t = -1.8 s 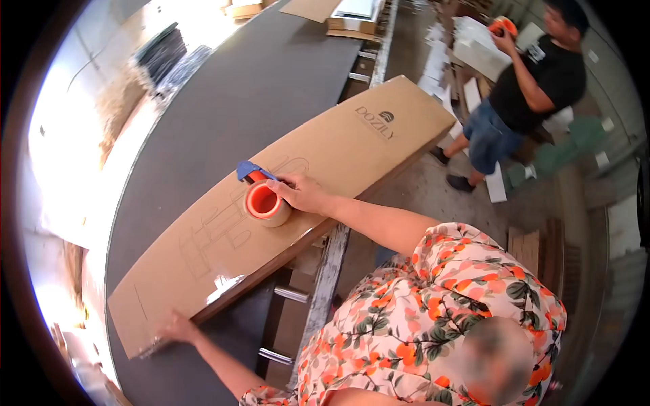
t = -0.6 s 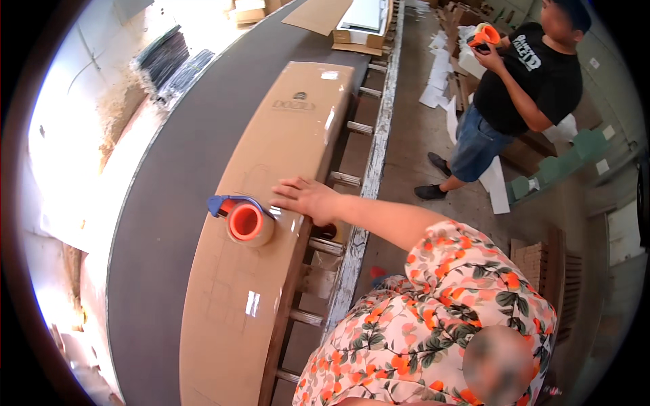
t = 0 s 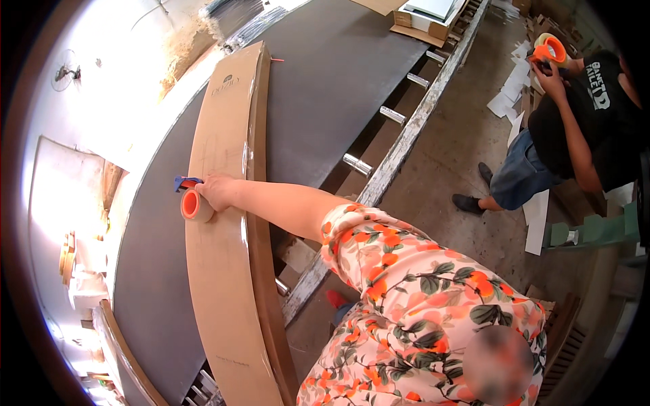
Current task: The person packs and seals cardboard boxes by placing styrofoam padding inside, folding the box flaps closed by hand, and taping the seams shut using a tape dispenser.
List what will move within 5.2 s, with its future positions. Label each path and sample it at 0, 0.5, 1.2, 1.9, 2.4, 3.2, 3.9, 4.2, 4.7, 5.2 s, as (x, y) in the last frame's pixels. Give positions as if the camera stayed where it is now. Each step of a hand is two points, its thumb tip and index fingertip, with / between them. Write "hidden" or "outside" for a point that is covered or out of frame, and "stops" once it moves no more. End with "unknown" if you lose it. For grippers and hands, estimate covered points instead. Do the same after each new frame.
orange and blue tape dispenser: (193, 200) (208, 220) (208, 220) (208, 220) (208, 220) (208, 220) (208, 220) (208, 220) (253, 261) (392, 377)
long printed cardboard box: (225, 198) (230, 207) (253, 278) (281, 333) (266, 299) (263, 298) (259, 317) (253, 300) (268, 318) (272, 347)
left hand: outside (227, 392)/(231, 388) (248, 360)/(247, 351) (327, 363)/(316, 361) (316, 334)/(303, 325) (323, 341)/(305, 329) (336, 375)/(328, 363) (339, 379)/(332, 367) (339, 382)/(331, 371) (322, 371)/(305, 362)
right hand: (215, 205)/(205, 194) (217, 277)/(205, 262) (301, 375)/(288, 369) (344, 355)/(325, 357) (331, 320)/(313, 318) (338, 336)/(337, 332) (328, 354)/(317, 346) (225, 245)/(220, 222) (248, 262)/(252, 255) (396, 386)/(393, 373)

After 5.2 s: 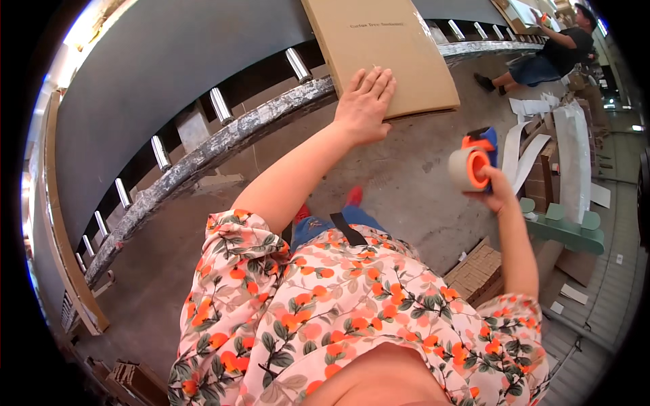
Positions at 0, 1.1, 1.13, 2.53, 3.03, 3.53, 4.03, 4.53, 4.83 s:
orange and blue tape dispenser: (474, 162) (385, 144) (393, 144) (381, 161) (424, 171) (380, 138) (420, 194) (433, 129) (421, 85)
long printed cardboard box: (376, 36) (312, 34) (314, 31) (336, 20) (345, 29) (360, 22) (319, 9) (265, 26) (248, 43)
left hand: (391, 128)/(394, 84) (357, 111)/(359, 64) (355, 114)/(348, 63) (429, 83)/(424, 61) (406, 101)/(432, 76) (434, 132)/(452, 125) (435, 89)/(451, 74) (413, 90)/(413, 74) (395, 89)/(389, 62)
right hand: (482, 171)/(472, 160) (391, 131)/(392, 128) (398, 133)/(396, 131) (397, 160)/(402, 144) (444, 171)/(430, 162) (403, 130)/(395, 119) (439, 191)/(431, 188) (456, 126)/(443, 122) (440, 74)/(418, 76)

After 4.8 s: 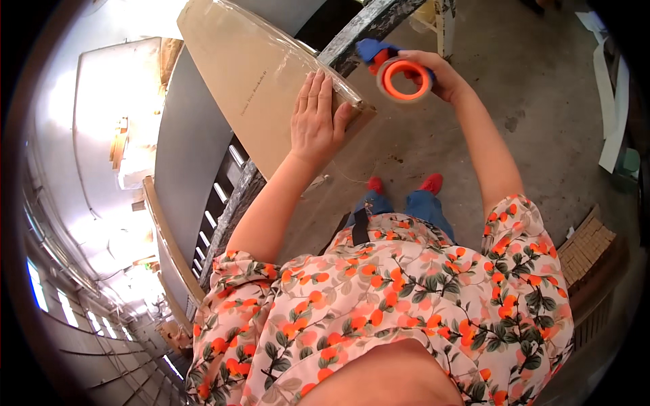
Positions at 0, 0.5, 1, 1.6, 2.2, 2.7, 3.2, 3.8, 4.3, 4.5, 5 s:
orange and blue tape dispenser: (397, 73) (340, 166) (499, 176) (563, 176) (598, 177) (611, 172) hidden hidden hidden hidden hidden
long printed cardboard box: (254, 81) (232, 80) (222, 68) outside outside hidden hidden hidden hidden hidden hidden
left hand: (347, 106)/(329, 78) (306, 122)/(294, 96) (319, 153)/(321, 123) (543, 90)/(540, 78) (520, 50)/(509, 44) (577, 37)/(569, 32) unknown
right hand: (405, 53)/(389, 64) (356, 190)/(348, 169) (493, 176)/(501, 166) (509, 239)/(502, 247) (604, 175)/(600, 181) (614, 167)/(609, 172) unknown

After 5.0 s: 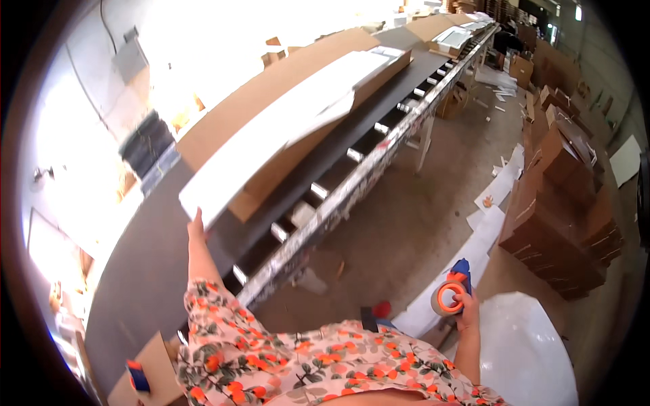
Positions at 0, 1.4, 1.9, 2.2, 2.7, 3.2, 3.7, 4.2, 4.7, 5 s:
orange and blue tape dispenser: (452, 290) (436, 145) (433, 45) (448, 35) (457, 28) (460, 32) (462, 30) (462, 20) (477, 37) (491, 52)
long white styrofoam sheet: (274, 114) (313, 87) (420, 37) (432, 34) (442, 27) (453, 30) (455, 29) (456, 20) (462, 19) (465, 22)
long white styrofoam sheet: hidden hidden hidden hidden hidden hidden (447, 52) (438, 31) stops
left hand: (198, 207)/(200, 214) (201, 208)/(204, 209) (354, 189)/(321, 204) (360, 142)/(349, 148) (386, 75)/(381, 75) (421, 63)/(416, 65) (428, 52)/(421, 58) (437, 42)/(433, 44) (458, 31)/(453, 31) (461, 32)/(456, 32)
right hand: (457, 298)/(456, 283) (441, 139)/(433, 141) (434, 60)/(421, 55) (448, 47)/(438, 42) (460, 32)/(456, 29) (460, 36)/(457, 35) (461, 36)/(459, 35) (462, 24)/(461, 24) (480, 37)/(477, 37) (493, 49)/(490, 49)

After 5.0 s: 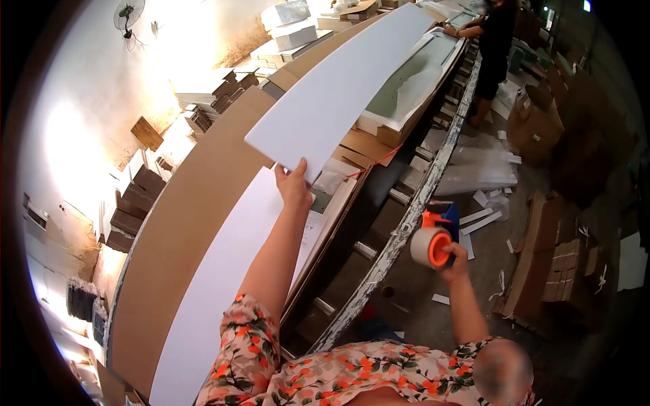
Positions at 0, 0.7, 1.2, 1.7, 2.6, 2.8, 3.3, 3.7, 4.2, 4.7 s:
orange and blue tape dispenser: (435, 239) (419, 249) (302, 277) outside (142, 377) (135, 396) hidden hidden hidden hidden
long white styrofoam sheet: (340, 86) (323, 105) (323, 105) hidden hidden hidden hidden hidden hidden hidden
left hand: (304, 159)/(290, 155) (329, 200)/(327, 196) (284, 339)/(281, 337) outside unknown
right hand: (446, 248)/(436, 236) (432, 261)/(416, 247) (317, 251)/(297, 263) (202, 391)/(204, 396) (147, 348)/(152, 339) (126, 357)/(125, 347) (113, 394)/(108, 380) (112, 389)/(110, 378) (115, 386)/(113, 374) (102, 384)/(94, 371)

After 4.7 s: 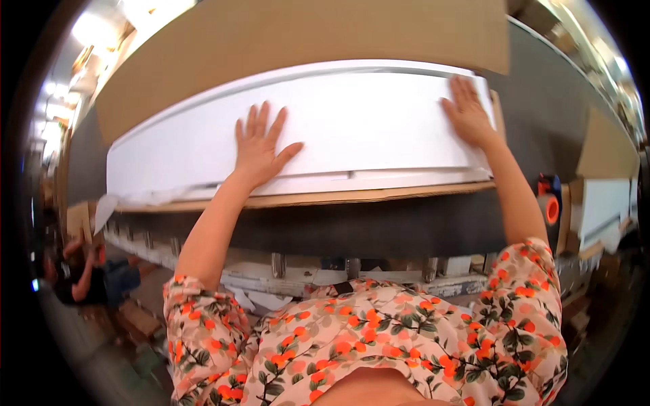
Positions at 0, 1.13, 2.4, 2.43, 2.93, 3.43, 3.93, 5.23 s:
long cardboard box with green panels: (305, 147) (305, 147) (261, 186) (267, 178) (226, 198) (225, 180) (228, 184) (210, 166)
long white styrofoam sheet: (300, 127) (321, 169) (241, 183) (244, 174) (242, 170) (242, 170) (242, 170) (219, 142)
thin white foam wrap: (117, 203) (117, 203) (117, 203) (117, 203) (132, 215) (146, 194) (133, 206) hidden
left hand: (298, 149)/(283, 113) (291, 187)/(280, 150) (283, 169)/(275, 146) (286, 165)/(277, 142) (140, 218)/(129, 222) (173, 160)/(166, 152) (187, 198)/(184, 195) (173, 166)/(169, 149)
right hand: (445, 103)/(455, 82) (426, 158)/(437, 128) (400, 200)/(399, 181) (378, 201)/(376, 180) (340, 200)/(339, 181) (336, 214)/(337, 191) (316, 202)/(319, 176) (239, 148)/(234, 133)

